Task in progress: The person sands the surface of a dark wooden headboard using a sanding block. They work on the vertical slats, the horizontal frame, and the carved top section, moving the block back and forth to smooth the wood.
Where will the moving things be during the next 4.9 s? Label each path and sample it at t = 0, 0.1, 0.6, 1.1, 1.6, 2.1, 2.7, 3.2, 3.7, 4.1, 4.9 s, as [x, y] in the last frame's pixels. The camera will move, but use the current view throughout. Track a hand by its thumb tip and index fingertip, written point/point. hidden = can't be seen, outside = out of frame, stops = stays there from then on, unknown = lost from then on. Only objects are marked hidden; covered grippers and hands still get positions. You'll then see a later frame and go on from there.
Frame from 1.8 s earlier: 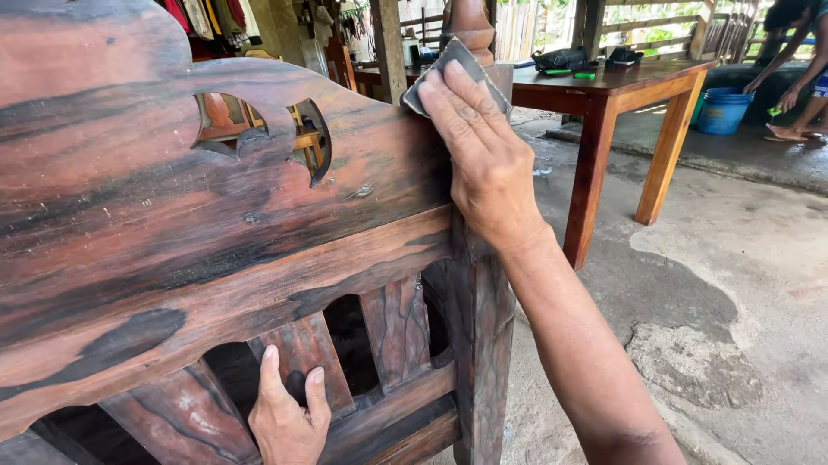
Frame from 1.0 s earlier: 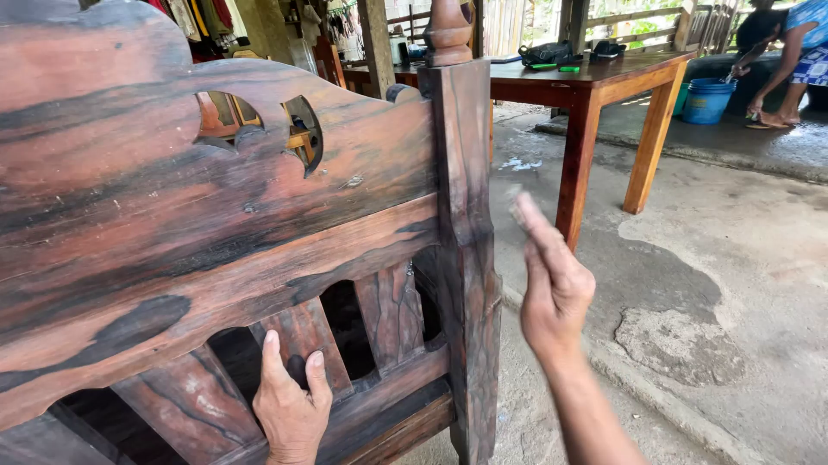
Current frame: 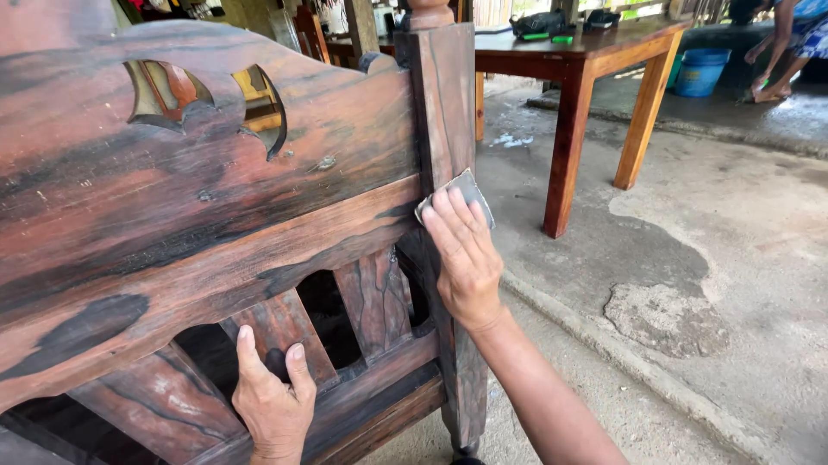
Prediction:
folded gray sandpaper: [454, 204] [463, 245] [456, 313] [456, 323] [461, 353] [515, 359] [475, 341] [485, 313] [488, 330] [490, 342] [464, 321]
left hand: [300, 346]/[241, 329] [299, 344]/[240, 328] [302, 345]/[246, 329] [306, 349]/[253, 333] [310, 356]/[257, 338] [309, 374]/[248, 363] [301, 375]/[237, 368] [291, 379]/[223, 378] [301, 371]/[256, 359] [295, 380]/[228, 381] [308, 375]/[252, 372]
right hand: [452, 244]/[431, 216] [458, 273]/[442, 253] [459, 318]/[435, 310] [472, 324]/[439, 316] [480, 354]/[452, 349] [511, 380]/[492, 366] [469, 347]/[462, 333] [489, 319]/[489, 298] [492, 348]/[478, 332] [492, 347]/[493, 330] [479, 362]/[451, 346]

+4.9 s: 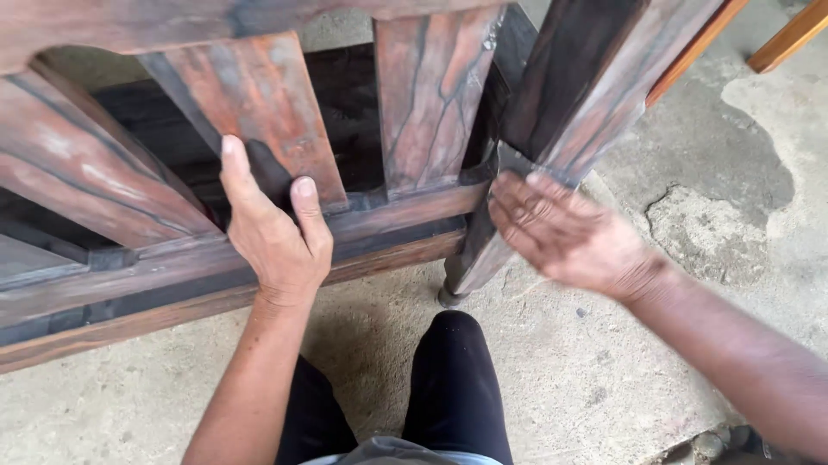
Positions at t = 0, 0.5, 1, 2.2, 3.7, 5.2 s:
folded gray sandpaper: [524, 174] [511, 204] [530, 168] [478, 361] [203, 244] [187, 249]
left hand: [306, 180]/[226, 152] [306, 170]/[241, 129] [298, 175]/[232, 141] [455, 278]/[450, 279] [30, 299]/outside outside
right hand: [521, 229]/[494, 200] [527, 219]/[494, 213] [529, 203]/[494, 194] [493, 351]/[490, 348] [248, 264]/[201, 256] [220, 244]/[163, 258]

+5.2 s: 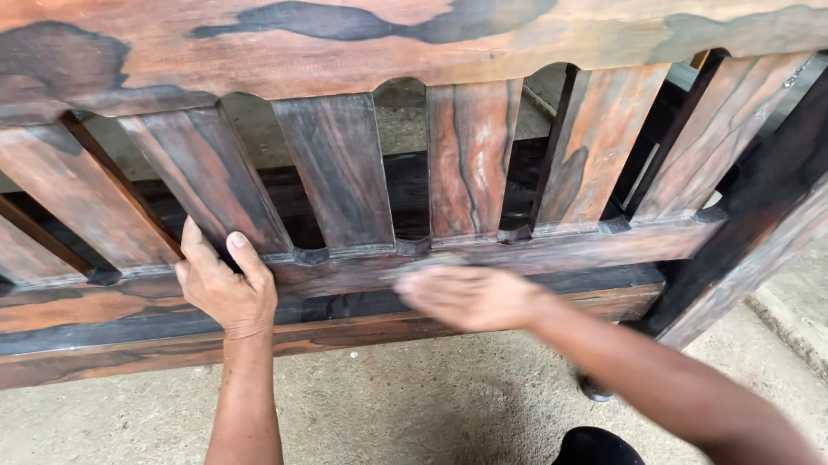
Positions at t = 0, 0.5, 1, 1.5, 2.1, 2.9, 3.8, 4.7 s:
folded gray sandpaper: [430, 269] [334, 284] [463, 279] [552, 270] [612, 262] [451, 265] [168, 289] [58, 315]
left hand: [236, 233]/[191, 212] [226, 239]/[188, 221] [229, 240]/[187, 217] [231, 237]/[195, 218] [218, 245]/[187, 226] [217, 251]/[193, 237] outside outside
right hand: [453, 269]/[412, 273] [366, 318]/[332, 304] [492, 307]/[452, 297] [573, 268]/[527, 277] [607, 291]/[569, 280] [482, 304]/[434, 286] [194, 324]/[151, 307] [107, 345]/[61, 331]

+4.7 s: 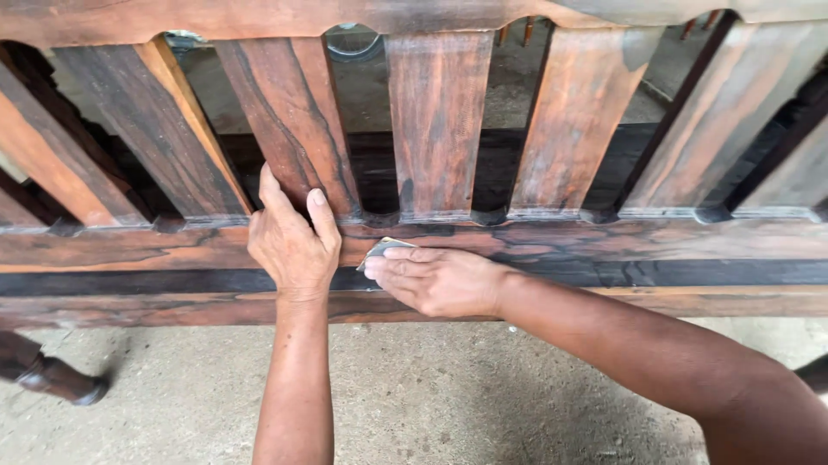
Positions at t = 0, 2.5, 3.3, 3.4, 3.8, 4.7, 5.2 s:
folded gray sandpaper: [387, 254] [627, 237] [451, 225] [384, 234] [578, 261] [420, 254] [714, 226]
left hand: [315, 190]/[267, 160] [311, 196]/[264, 176] [298, 199]/[252, 179] [297, 200]/[251, 175] [297, 203]/[254, 175] stops
right hand: [431, 288]/[392, 271] [613, 271]/[601, 243] [467, 272]/[431, 247] [412, 279]/[376, 251] [571, 284]/[537, 275] [450, 295]/[410, 275] [697, 258]/[667, 234]

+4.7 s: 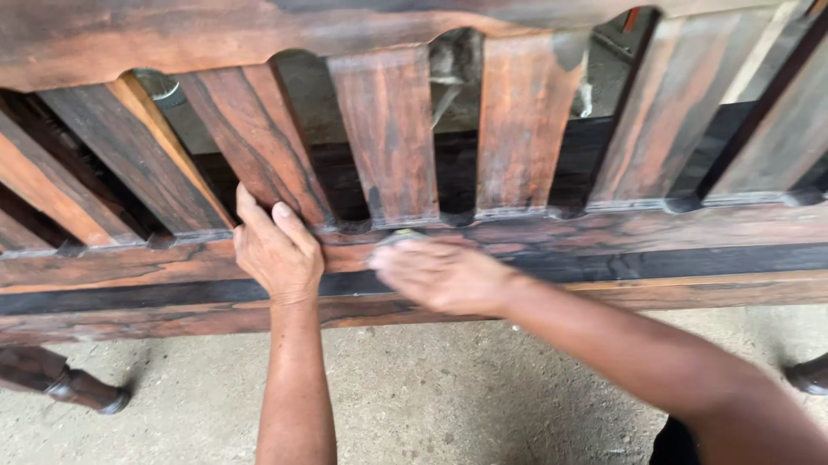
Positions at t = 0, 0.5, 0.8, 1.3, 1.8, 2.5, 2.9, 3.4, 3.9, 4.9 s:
folded gray sandpaper: [401, 245] [672, 199] [478, 7] [379, 24] [355, 26] [359, 32] [317, 29] [323, 25] [498, 9] outside
right hand: [432, 283]/[392, 265] [660, 232]/[627, 210] [491, 98]/[441, 71] [433, 101]/[360, 79] [414, 102]/[345, 79] [414, 102]/[346, 77] [377, 103]/[316, 76] [388, 108]/[326, 79] [544, 90]/[469, 67] outside

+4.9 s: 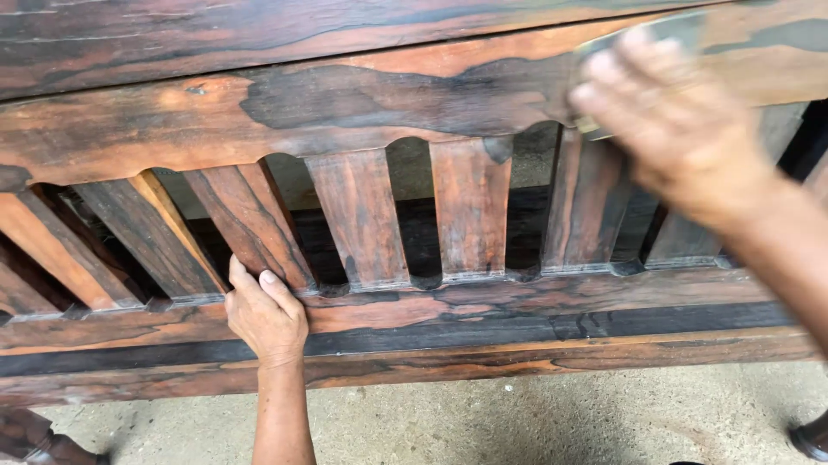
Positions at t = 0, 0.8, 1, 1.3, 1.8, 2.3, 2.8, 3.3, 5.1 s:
folded gray sandpaper: [634, 71] [321, 103] [141, 119] [438, 85] [222, 108] [210, 139] [353, 128] [463, 116] outside
left hand: [268, 273]/[234, 251] [275, 267]/[230, 251] [273, 270]/[231, 254] [276, 268]/[235, 252] [268, 272]/[232, 257] [267, 273]/[232, 258] [267, 273]/[228, 257] [267, 276]/[228, 264] [313, 226]/[323, 247]
right hand: [641, 112]/[588, 87] [356, 149]/[293, 131] [198, 159]/[142, 152] [452, 126]/[386, 109] [261, 167]/[203, 137] [258, 184]/[199, 176] [386, 174]/[322, 165] [484, 159]/[438, 134] outside

